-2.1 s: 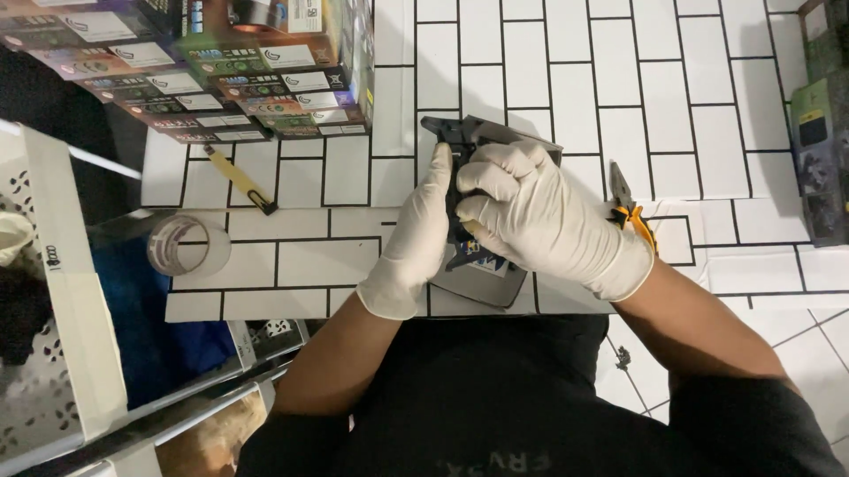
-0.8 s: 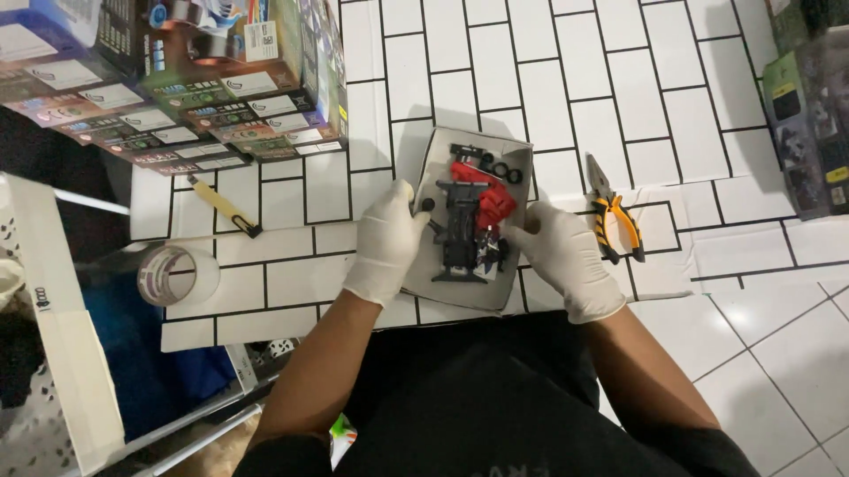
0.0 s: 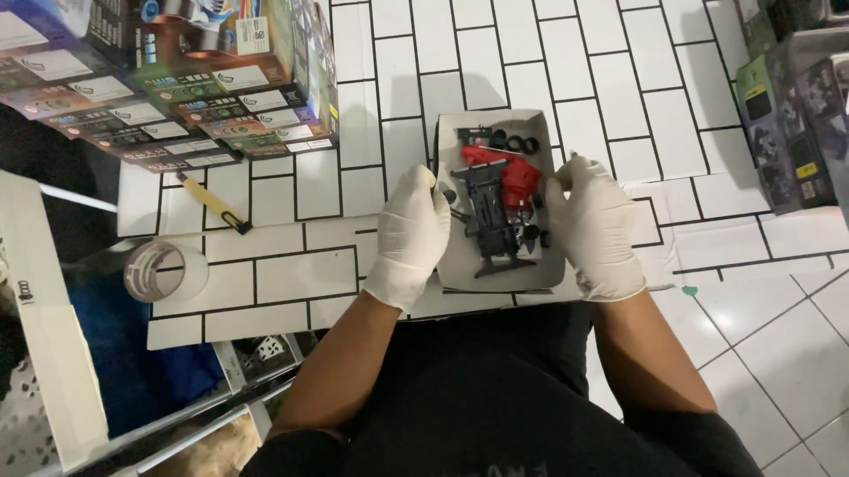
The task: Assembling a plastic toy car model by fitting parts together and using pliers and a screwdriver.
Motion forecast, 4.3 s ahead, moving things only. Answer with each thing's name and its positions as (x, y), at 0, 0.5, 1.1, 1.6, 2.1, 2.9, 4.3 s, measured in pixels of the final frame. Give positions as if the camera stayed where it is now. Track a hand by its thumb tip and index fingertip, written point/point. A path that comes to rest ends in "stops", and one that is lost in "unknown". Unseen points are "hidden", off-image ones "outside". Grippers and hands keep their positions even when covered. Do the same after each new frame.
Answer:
grey cardboard parts tray: (499, 201) (377, 201) (418, 207) (462, 217) (462, 217) (462, 217) hidden
printed toy car box lid: (501, 289) (501, 289) (501, 289) (557, 171) (571, 136) (467, 196) (493, 169)
left hand: (431, 194)/(430, 186) (315, 195)/(308, 186) (373, 203)/(361, 191) (398, 210)/(383, 186) (423, 199)/(390, 163) (468, 261)/(419, 200) (442, 243)/(418, 193)
right hand: (557, 184)/(562, 183) (428, 188)/(435, 180) (472, 236)/(488, 206) (534, 209)/(536, 209) (617, 180)/(616, 186) (533, 223)/(528, 204) (539, 247)/(562, 188)

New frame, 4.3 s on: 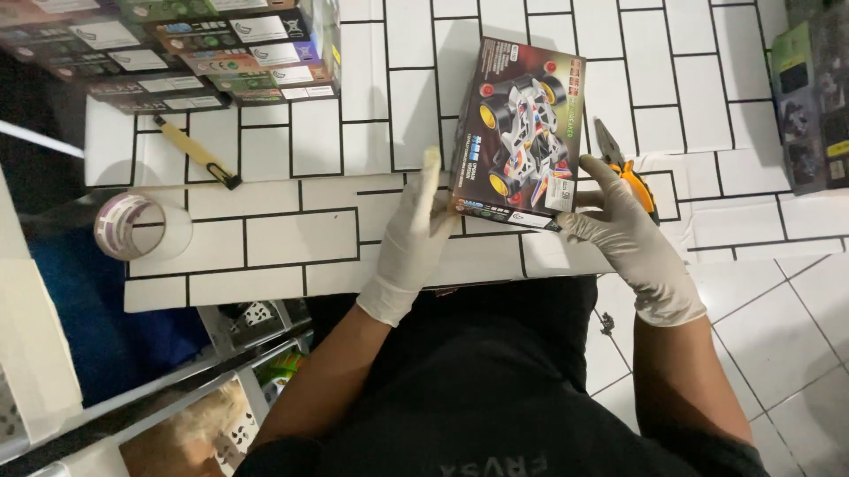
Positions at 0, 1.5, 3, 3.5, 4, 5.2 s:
printed toy car box lid: (520, 130) (533, 128) (510, 106) (505, 114) (509, 114) (518, 112)
left hand: (454, 210)/(434, 153) (471, 198)/(470, 171) (443, 185)/(439, 178) (440, 184)/(433, 193) (453, 176)/(453, 137) (487, 209)/(477, 133)
right hand: (560, 219)/(587, 157) (531, 218)/(563, 169) (473, 199)/(458, 153) (466, 198)/(451, 167) (468, 199)/(451, 170) (513, 216)/(535, 153)

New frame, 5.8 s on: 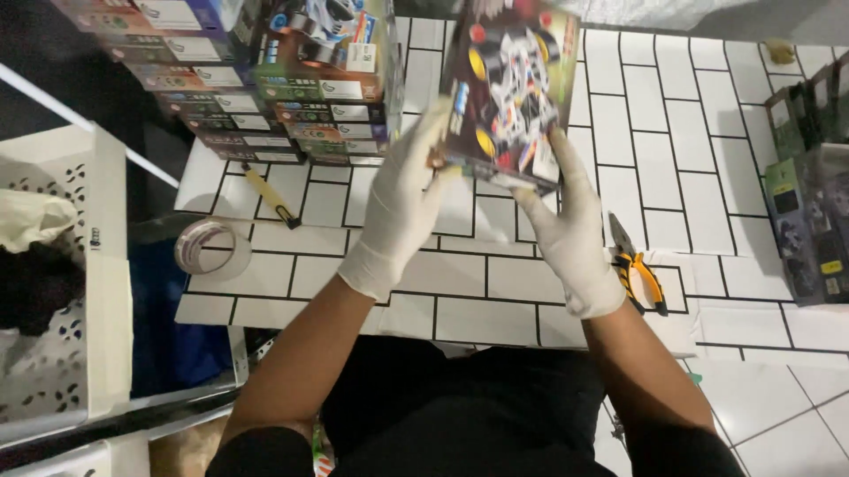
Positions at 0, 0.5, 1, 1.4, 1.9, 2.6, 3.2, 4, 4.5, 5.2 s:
printed toy car box lid: (509, 90) (324, 19) (319, 33) (319, 33) (319, 33) (319, 33) hidden hidden hidden hidden
open grey cardboard box: hidden hidden outside outside outside (631, 178) (523, 235) (535, 227) stops
colorful sticker sheet: hidden hidden hidden outside outside outside outside (543, 246) (553, 242) (605, 198)
red toy car body shell: hidden hidden hidden outside outside outside outside (518, 228) (522, 218) (504, 229)
left hand: (461, 166)/(448, 109) (333, 97)/(301, 34) (433, 177)/(435, 132) (605, 349)/(665, 302) (530, 214)/(547, 196) (551, 257)/(545, 207) (459, 269)/(451, 241) (515, 243)/(506, 222) (518, 233)/(497, 193) (496, 227)/(459, 179)
right hand: (506, 192)/(556, 128) (367, 72)/(378, 7) (466, 119)/(473, 152) (665, 220)/(684, 213) outside (617, 254)/(614, 259) (569, 225)/(562, 223) (506, 290)/(517, 274) (531, 284)/(538, 253) (605, 231)/(595, 213)

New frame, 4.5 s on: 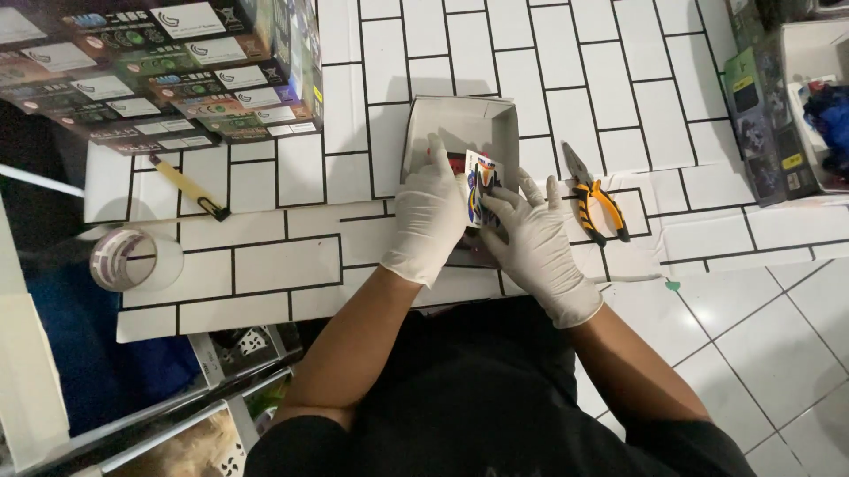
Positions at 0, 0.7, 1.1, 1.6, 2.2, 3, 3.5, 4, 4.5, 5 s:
colorful sticker sheet: (480, 188) (514, 131) (475, 176) stops
red toy car body shell: (456, 164) (425, 183) (422, 193) (453, 188) (449, 185) (459, 199) (458, 201) (459, 200) (450, 179) (450, 159)
black toy car chassis with motor: hidden (425, 228) (421, 237) (435, 198) (434, 204) (445, 187) (444, 190) (448, 189) (437, 193) (446, 197)
left hand: (463, 181)/(433, 140) (427, 181)/(383, 131) (433, 185)/(425, 154) (464, 183)/(454, 156) (464, 171)/(453, 155) (467, 183)/(471, 170) (463, 184)/(471, 169) (473, 187)/(471, 182) (465, 167)/(462, 154) (457, 142)/(442, 136)
right hand: (484, 232)/(486, 199) (548, 163)/(534, 145) (487, 191)/(486, 180) (476, 149)/(479, 150) (469, 152)/(467, 144) (467, 138)/(462, 140) (457, 142)/(453, 139) (458, 147)/(454, 135) (501, 136)/(490, 130) (460, 213)/(490, 174)

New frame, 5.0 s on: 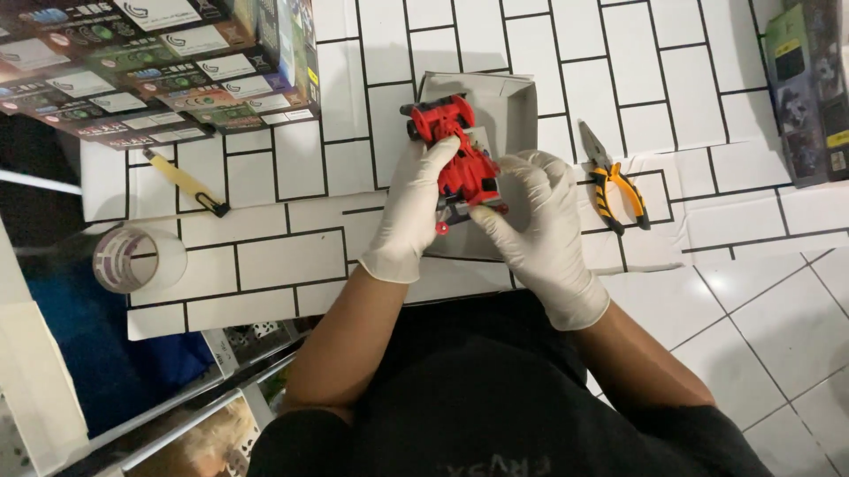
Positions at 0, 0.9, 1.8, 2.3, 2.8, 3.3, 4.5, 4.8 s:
red toy car body shell: (458, 150) (445, 181) (470, 163) (455, 154) (458, 146) (486, 135) (506, 127) (511, 138)
black toy car chassis with motor: (454, 192) (423, 160) (430, 156) stops
left hand: (466, 129)/(449, 120) (382, 112)/(450, 131) (500, 157)/(504, 155) (485, 147)/(468, 125) (489, 160)/(474, 130) (512, 166)/(506, 134) (482, 138)/(496, 115) (478, 155)/(498, 122)
right hand: (470, 206)/(502, 163) (489, 224)/(480, 204) (498, 221)/(508, 195) (502, 229)/(501, 189) (500, 204)/(503, 207) (502, 192)/(518, 212) (518, 168)/(526, 156) (495, 206)/(497, 192)

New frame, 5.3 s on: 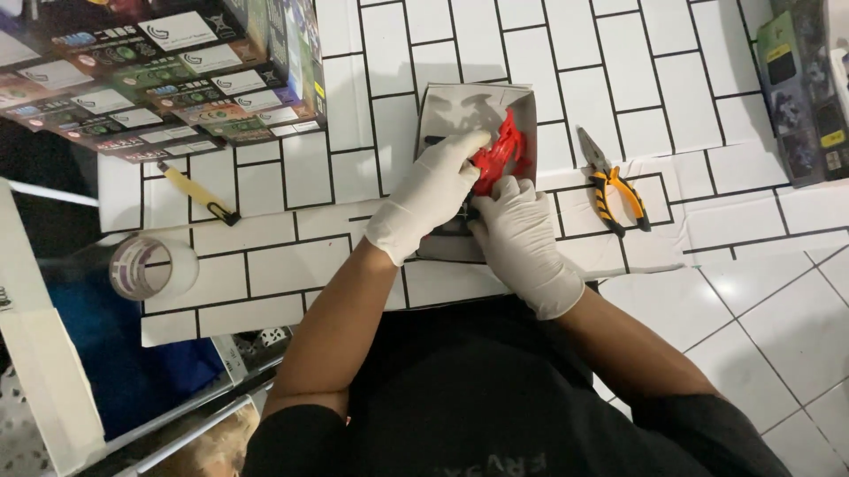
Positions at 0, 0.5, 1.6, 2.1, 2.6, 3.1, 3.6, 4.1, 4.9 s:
black toy car chassis with motor: (464, 205) (461, 212) (440, 165) (434, 155) (444, 139) (449, 136) (468, 169) (480, 193) (465, 183)
metal axle with black wheel: hidden hidden (455, 119) (450, 109) (458, 88) (456, 88) (497, 129) (518, 160) (524, 155)
left hand: (473, 167)/(495, 140) (457, 132)/(468, 102) (458, 180)/(456, 164) (460, 155)/(445, 138) (486, 145)/(477, 112) (486, 140)/(474, 112) (490, 178)/(487, 163) (469, 164)/(471, 152) (450, 160)/(451, 153)
right hand: (473, 228)/(477, 208) (489, 238)/(487, 218) (493, 206)/(500, 205) (479, 205)/(484, 191) (466, 224)/(471, 217) (476, 222)/(478, 207) (503, 177)/(521, 130) (505, 165)/(504, 165) (531, 169)/(525, 159)

